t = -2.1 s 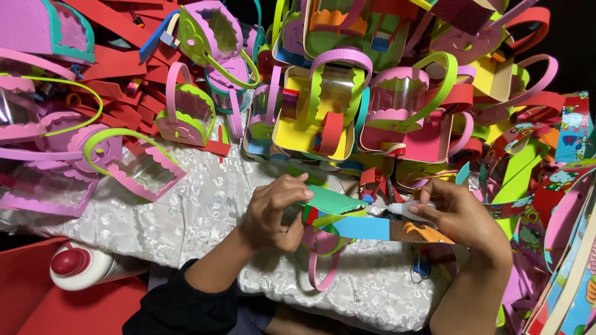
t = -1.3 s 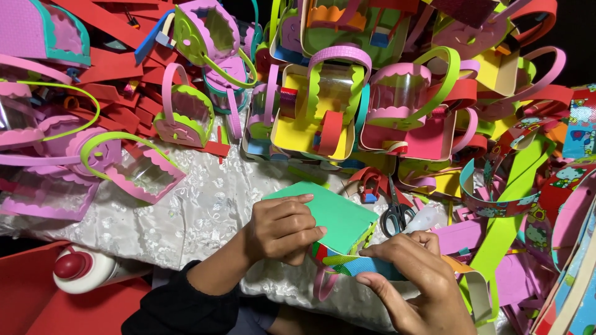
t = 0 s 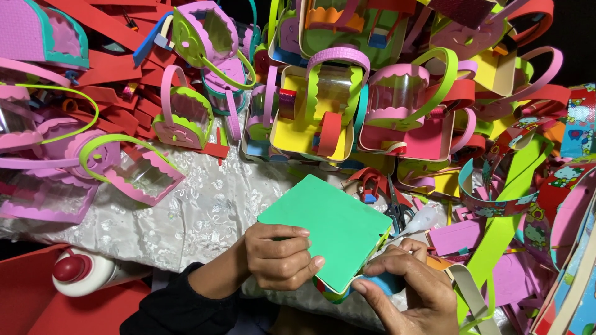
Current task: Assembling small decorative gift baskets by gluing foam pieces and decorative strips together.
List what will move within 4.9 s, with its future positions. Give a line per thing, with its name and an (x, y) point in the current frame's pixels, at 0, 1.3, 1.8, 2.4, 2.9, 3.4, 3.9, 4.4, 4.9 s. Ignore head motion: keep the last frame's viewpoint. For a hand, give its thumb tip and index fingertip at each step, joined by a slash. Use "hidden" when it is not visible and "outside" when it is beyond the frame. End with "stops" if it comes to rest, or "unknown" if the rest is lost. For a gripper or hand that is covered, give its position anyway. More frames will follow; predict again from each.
foam basket with green base and pink handle: (326, 231) (333, 235) (350, 236) (348, 261) (340, 267) (337, 268) (336, 269) stops
blue and orange printed decorative strip: (424, 270) (402, 229) (407, 204) (392, 203) (390, 204) (384, 203) (374, 203) (368, 203) (366, 201)
left hand: (318, 262)/(318, 263) (320, 268)/(314, 273) (342, 266)/(345, 266) (351, 229)/(359, 202) (343, 219)/(350, 217) (340, 218)/(346, 218) (342, 220)/(344, 222) (341, 220)/(343, 222) (350, 232)/(339, 222)
right hand: (352, 282)/(368, 272) (376, 256)/(408, 288) (398, 245)/(422, 205) (381, 246)/(394, 219) (374, 245)/(389, 213) (366, 242)/(382, 207) (362, 243)/(378, 204) (362, 239)/(376, 202) (358, 238)/(378, 199)

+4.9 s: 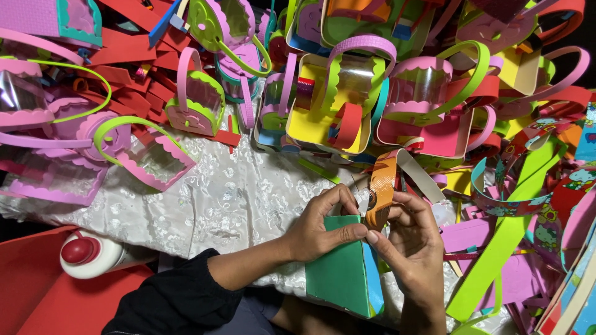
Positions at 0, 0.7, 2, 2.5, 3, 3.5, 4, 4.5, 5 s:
foam basket with green base and pink handle: (343, 264) (343, 261) (344, 253) (340, 260) (353, 263) (354, 234) (351, 233) (367, 229) (375, 209)
blue and orange printed decorative strip: (381, 197) (370, 195) (363, 197) (375, 193) (379, 192) (371, 175) (378, 178) (383, 173) (407, 159)
small white glue bottle: (436, 218) (436, 218) (436, 218) (425, 232) (438, 227) (477, 215) (482, 199) (425, 201) (444, 198)
left hand: (364, 228)/(353, 217) (360, 219)/(348, 211) (340, 206)/(348, 205) (351, 210)/(364, 205) (345, 333)/(361, 234) (326, 253)/(315, 246) (299, 242)/(299, 224) (367, 219)/(350, 166) (375, 189)/(373, 155)
right hand: (370, 234)/(392, 196) (375, 273)/(374, 265) (464, 220)/(465, 212) (427, 204)/(440, 203) (433, 216)/(444, 202) (496, 200)/(487, 196) (507, 190)/(467, 192) (430, 197)/(408, 195) (448, 194)/(431, 188)

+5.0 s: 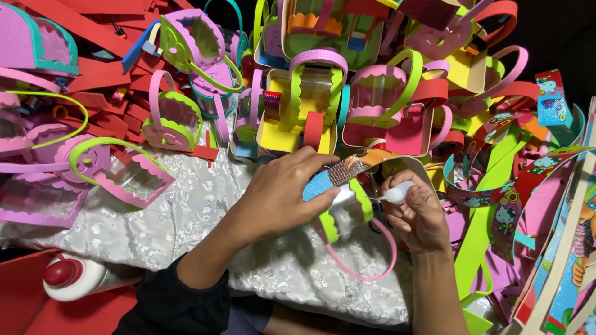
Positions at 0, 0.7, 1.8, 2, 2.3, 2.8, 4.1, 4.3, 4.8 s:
foam basket with green base and pink handle: (340, 209) (341, 219) stops
blue and orange printed decorative strip: (365, 160) (379, 156) (384, 157) (384, 157) stops
small white glue bottle: (397, 194) (410, 191) (414, 191) (412, 191) (412, 192) (416, 192) (411, 194) (414, 195) (416, 194)
left hand: (336, 190)/(336, 159) (343, 184)/(346, 170) (344, 184)/(347, 171) (344, 186)/(346, 172) (345, 187)/(346, 172) (344, 188)/(345, 172) (343, 188)/(345, 176) stops
right hand: (409, 190)/(395, 187) (426, 178)/(411, 175) (432, 177)/(418, 172) (429, 177)/(417, 173) (427, 178)/(418, 173) (433, 178)/(421, 175) (427, 178)/(417, 177) (430, 179)/(420, 179) (435, 180)/(424, 178)

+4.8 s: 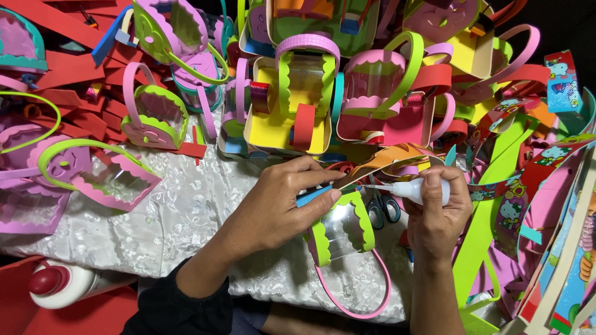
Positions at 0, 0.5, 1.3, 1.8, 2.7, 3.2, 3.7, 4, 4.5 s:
foam basket with green base and pink handle: (337, 225) (333, 217) (329, 243) (333, 261) stops
blue and orange printed decorative strip: (386, 157) (380, 163) (396, 206) (421, 216) (416, 213) (414, 212) (406, 210) (397, 210) (394, 209)
small white glue bottle: (417, 191) (426, 202) hidden hidden hidden hidden hidden hidden hidden
left hand: (339, 191)/(342, 175) (326, 201)/(342, 163) (335, 227)/(362, 169) (356, 215)/(354, 217) (357, 215)/(350, 224) (357, 216)/(351, 224) (358, 218)/(349, 225) (360, 224)/(353, 223) (362, 224)/(352, 225)
right hand: (437, 175)/(426, 172) (425, 186)/(420, 194) (378, 222)/(378, 213) (381, 256)/(385, 232) (378, 243)/(382, 238) (380, 241)/(383, 235) (376, 243)/(376, 236) (373, 246)/(374, 239) (372, 246)/(369, 238)

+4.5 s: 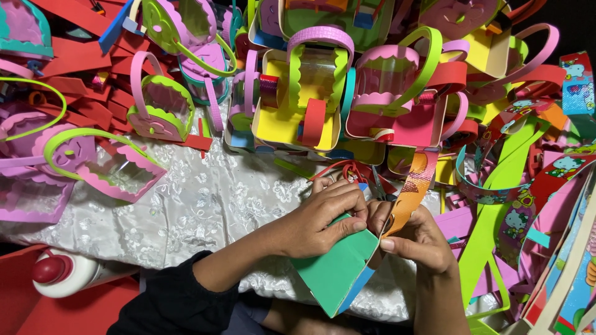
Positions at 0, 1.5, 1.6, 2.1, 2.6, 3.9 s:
foam basket with green base and pink handle: (337, 262) (351, 255) (351, 256) (347, 259) (342, 262) (333, 261)
blue and orange printed decorative strip: (403, 208) (424, 209) (420, 209) (415, 207) (410, 206) (406, 208)
right hand: (379, 245)/(376, 237) (386, 254)/(389, 233) (385, 252)/(388, 235) (379, 247)/(380, 230) (382, 241)/(375, 232) (368, 237)/(365, 235)

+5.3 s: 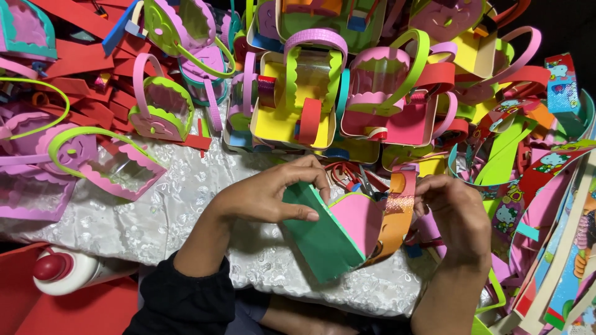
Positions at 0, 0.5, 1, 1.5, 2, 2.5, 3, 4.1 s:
foam basket with green base and pink handle: (335, 231) (314, 233) (320, 234) (319, 232) (316, 242) (321, 244) stops
blue and orange printed decorative strip: (396, 221) (329, 226) (373, 249) (375, 247) (362, 261) (363, 283) (364, 298) (363, 299)
small white glue bottle: hidden hidden hidden hidden (440, 222) (385, 209) (374, 230) (370, 234)
left hand: (320, 219)/(328, 205) (304, 178)/(319, 175) (347, 194)/(350, 185) (344, 192)/(349, 187) (333, 189)/(346, 195) (338, 182)/(353, 190) (338, 182)/(344, 187) (339, 182)/(344, 190)
right hand: (451, 185)/(419, 192) (416, 189)/(420, 190) (402, 221)/(414, 204) (409, 222)/(413, 206) (437, 219)/(427, 201) (398, 206)/(382, 184) (379, 230)/(372, 212) (374, 234)/(369, 217)

